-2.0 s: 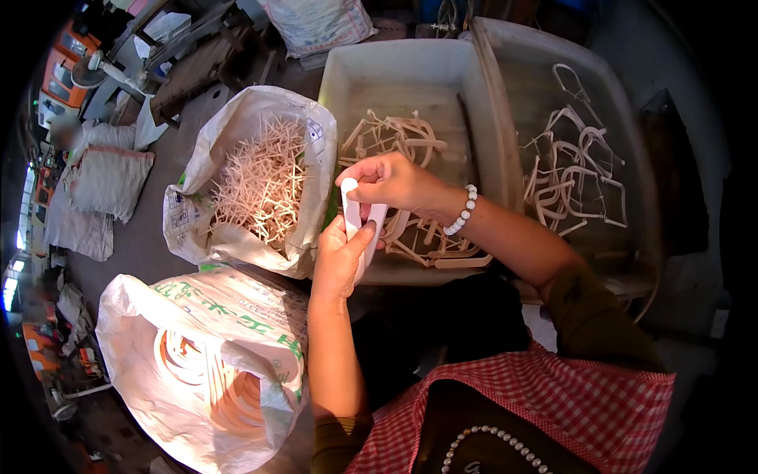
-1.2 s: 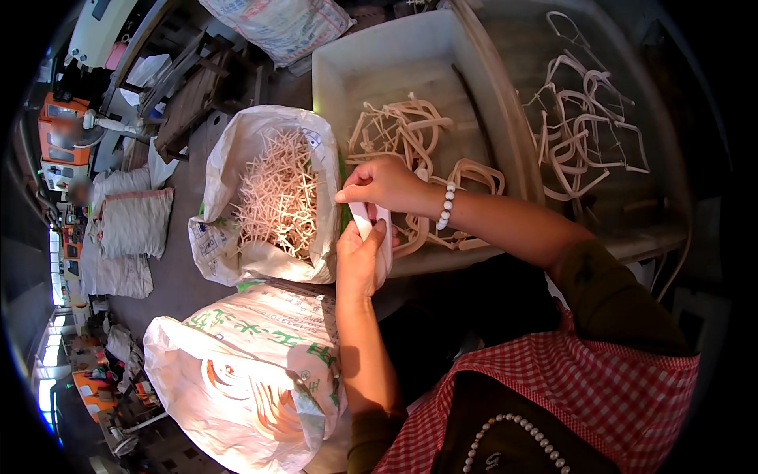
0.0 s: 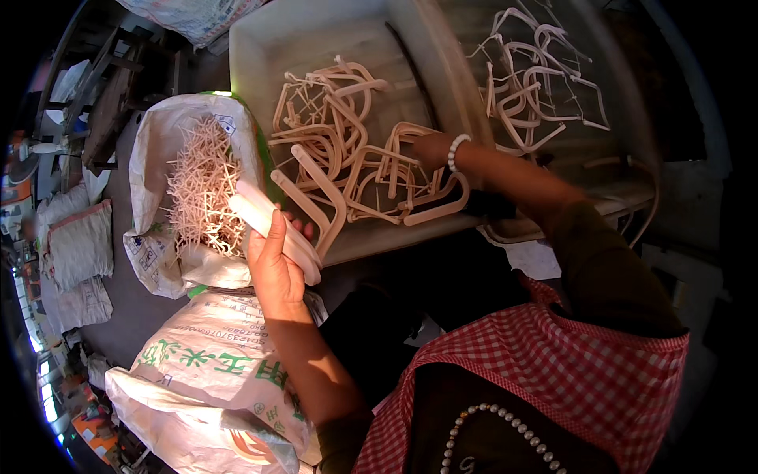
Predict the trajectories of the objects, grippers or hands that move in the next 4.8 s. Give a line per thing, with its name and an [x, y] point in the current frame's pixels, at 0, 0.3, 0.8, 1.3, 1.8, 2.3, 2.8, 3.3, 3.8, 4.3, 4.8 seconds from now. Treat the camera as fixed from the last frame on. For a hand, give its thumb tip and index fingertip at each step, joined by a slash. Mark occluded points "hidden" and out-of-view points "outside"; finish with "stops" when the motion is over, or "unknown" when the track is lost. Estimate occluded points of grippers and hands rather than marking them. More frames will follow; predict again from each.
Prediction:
bundle of pink plastic handles: [290, 225] [289, 230] [316, 205] [302, 210] [278, 212] [245, 232] [316, 223] [269, 246] [272, 261] [273, 264] [255, 241]
pink plastic handles joined by a sprue: [409, 156] [404, 154] [388, 220] [387, 192] [349, 190] [361, 162] [366, 257] [388, 223] [270, 245] [313, 252] [333, 236]
thin pink plastic sprue: hidden hidden hidden hidden hidden hidden hidden hidden [275, 209] [282, 213] [270, 171]
left hand: [273, 212]/[275, 208] [279, 212]/[280, 212] [327, 207]/[321, 197] [323, 219]/[311, 202] [299, 212]/[295, 207] [292, 201]/[281, 203] [302, 189]/[301, 180] [254, 223]/[254, 214] [271, 255]/[271, 238] [260, 271]/[261, 243] [249, 220]/[247, 215]
right hand: [420, 161]/[419, 157] [397, 171]/[401, 170] [360, 199]/[341, 191] [399, 164]/[376, 158] [400, 204]/[395, 189] [374, 111]/[380, 126] [369, 143]/[353, 128] [421, 119]/[421, 112] [354, 146]/[339, 129] [348, 165]/[336, 145] [377, 158]/[373, 162]

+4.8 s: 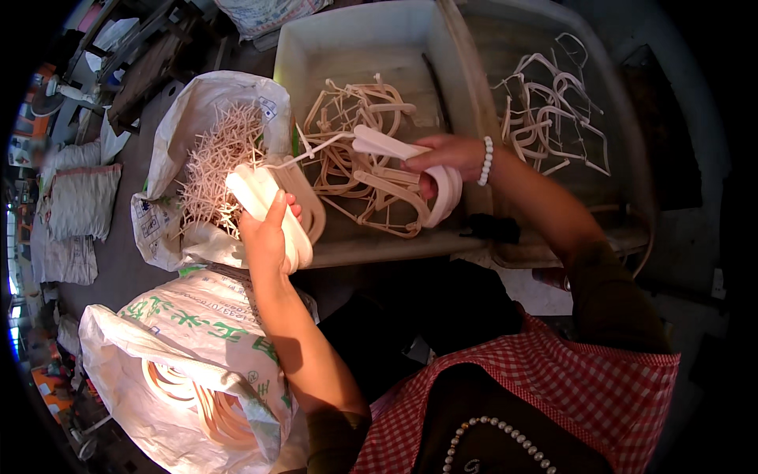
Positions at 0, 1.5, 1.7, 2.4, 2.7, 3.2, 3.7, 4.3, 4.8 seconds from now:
bundle of pink plastic handles: [280, 213] [337, 211] [339, 223] [319, 229] [298, 218] [316, 216] [318, 213] [304, 214] [316, 226]
pink plastic handles joined by a sprue: [403, 172] [365, 166] [376, 192] hidden hidden hidden hidden hidden hidden
pink U-shaped plastic handle: hidden hidden hidden [450, 119] [431, 171] [386, 111] [349, 168] [362, 27] [366, 81]
thin pink plastic sprue: [310, 150] hidden hidden [349, 133] [320, 145] [312, 156] hidden hidden hidden
left hand: [280, 191]/[277, 189] [347, 193]/[348, 185] [352, 245]/[349, 222] [331, 243]/[331, 230] [302, 199]/[302, 194] [316, 191]/[314, 187] [317, 186]/[313, 171] [303, 189]/[292, 173] [283, 188]/[291, 172]
right hand: [409, 161]/[403, 165] [391, 153]/[392, 154] [373, 132]/[344, 110] [389, 93]/[374, 88] [421, 149]/[411, 146] [388, 126]/[391, 118] [342, 179]/[347, 178] [333, 164]/[318, 152] [332, 189]/[298, 193]

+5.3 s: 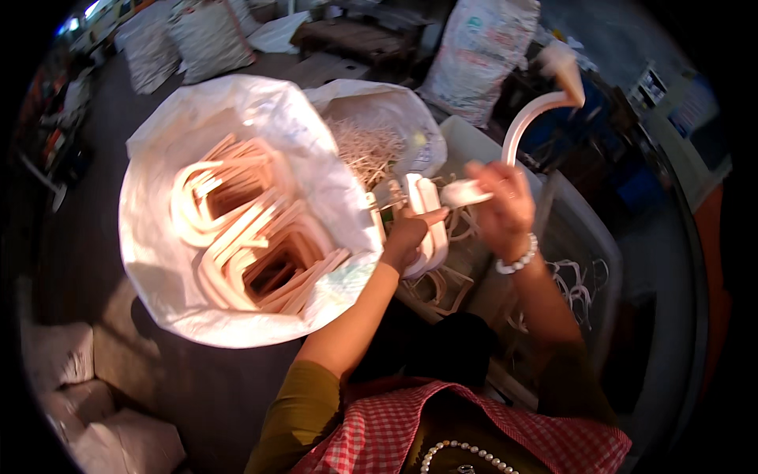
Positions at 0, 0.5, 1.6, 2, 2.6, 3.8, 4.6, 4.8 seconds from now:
bundle of pink plastic handles: [424, 225] [434, 246] [410, 242] [441, 248] [439, 258] [445, 227] [429, 224] [433, 231]
pink U-shaped plastic handle: [521, 124] [276, 232] [211, 156] [248, 175] hidden hidden hidden hidden
thin pink plastic sprue: hidden hidden hidden hidden hidden [459, 189] [557, 170] [454, 76]
left hand: [442, 208]/[438, 204] [451, 210]/[454, 212] [463, 219]/[460, 225] [461, 218]/[462, 221] [457, 222]/[459, 219] [462, 222]/[454, 205] [444, 206]/[441, 201] [446, 207]/[438, 197]
right hand: [475, 188]/[473, 171] [234, 106]/[227, 91] [200, 150]/[203, 130] [225, 158]/[230, 155] [244, 178]/[241, 167] [456, 245]/[458, 229] [509, 195]/[514, 168] [456, 122]/[488, 92]

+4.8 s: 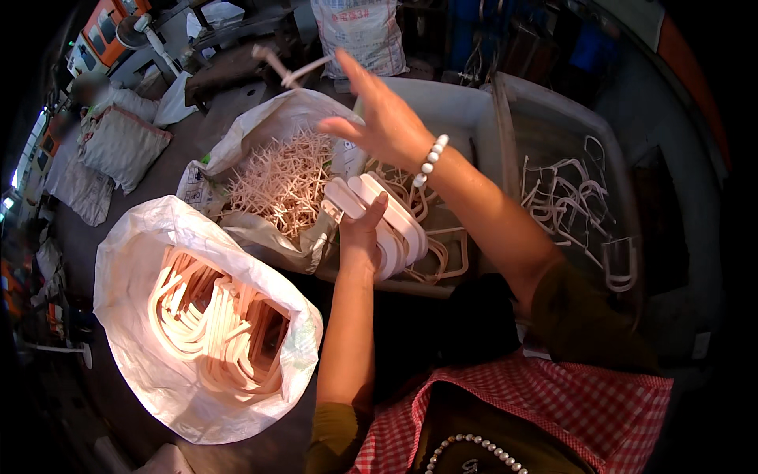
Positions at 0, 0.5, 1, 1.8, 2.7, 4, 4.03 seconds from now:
bundle of pink plastic handles: [385, 225] [356, 226] [338, 228] [365, 235] [386, 228] [352, 238] [352, 237]
pair of pink plastic handles: hidden [410, 195] [450, 223] [429, 233] [238, 295] [151, 288] [151, 288]
left hand: [383, 196]/[374, 186] [368, 200]/[363, 194] [343, 199]/[340, 194] [390, 221]/[388, 197] [400, 203]/[409, 202] [356, 207]/[364, 196] [359, 208]/[366, 196]
right hand: [327, 117]/[344, 59] [411, 203]/[408, 190] [484, 146]/[468, 144] [408, 218]/[395, 215] [147, 208]/[148, 189] [136, 274]/[134, 263] [146, 249]/[143, 237]

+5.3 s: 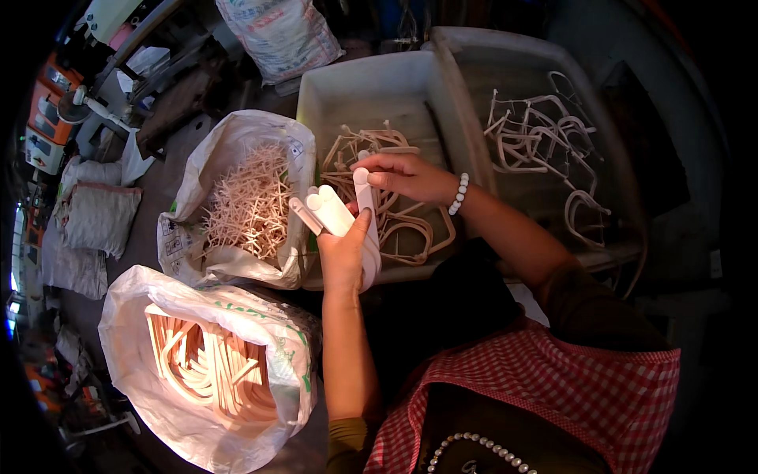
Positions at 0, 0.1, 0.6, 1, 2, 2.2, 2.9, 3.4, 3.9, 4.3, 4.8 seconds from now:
bundle of pink plastic handles: [349, 223] [344, 221] [324, 234] [324, 234] [332, 231] [339, 234] [364, 221] [351, 232] [348, 232] [352, 239] [355, 244]
black cloth: hidden hidden hidden hidden hidden [486, 249] [381, 174] [380, 175] [370, 187] [372, 189] [465, 237]
left hand: [365, 212]/[360, 203] [361, 212]/[355, 207] [327, 220]/[321, 217] [334, 214]/[334, 209] [347, 219]/[343, 216] [355, 218]/[350, 216] [384, 208]/[382, 204] [372, 218]/[368, 215] [368, 219]/[364, 219] [369, 224]/[367, 221] [372, 234]/[361, 222]
right hand: [369, 178]/[353, 171] [364, 182]/[352, 177] [273, 61]/[276, 33] [314, 185]/[323, 179] [397, 195]/[388, 186] [482, 238]/[477, 225] [383, 188]/[384, 173] [372, 156]/[363, 162] [358, 182]/[365, 174] [359, 190]/[362, 185] [466, 211]/[464, 207]

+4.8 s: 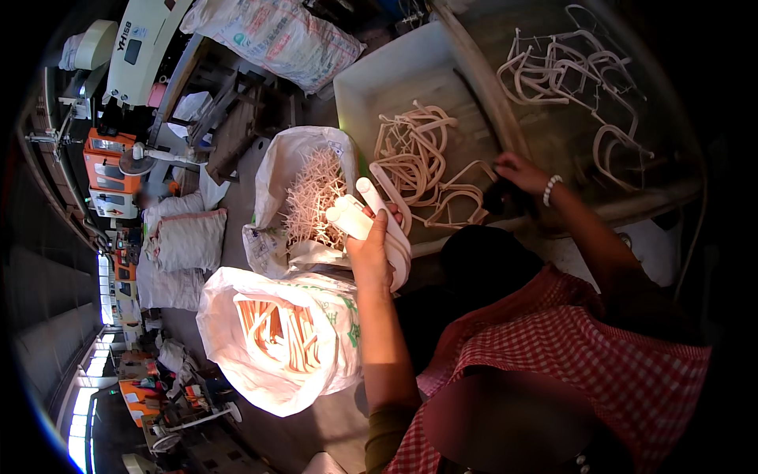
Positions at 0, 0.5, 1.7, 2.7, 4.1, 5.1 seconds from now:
bundle of pink plastic handles: [373, 225] [366, 230] [324, 266] [221, 361] [239, 360] [241, 353]
black cloth: [505, 197] [520, 190] [526, 190] stops
left hand: [383, 215]/[377, 206] [377, 222]/[372, 211] [371, 225]/[364, 212] [238, 355]/[232, 342] [314, 421]/[312, 413] [267, 346]/[259, 336]
right hand: [497, 172]/[496, 168] [530, 184]/[526, 170] [374, 184]/[346, 226] [356, 275]/[345, 274] [307, 345]/[309, 339] [306, 387]/[272, 329]

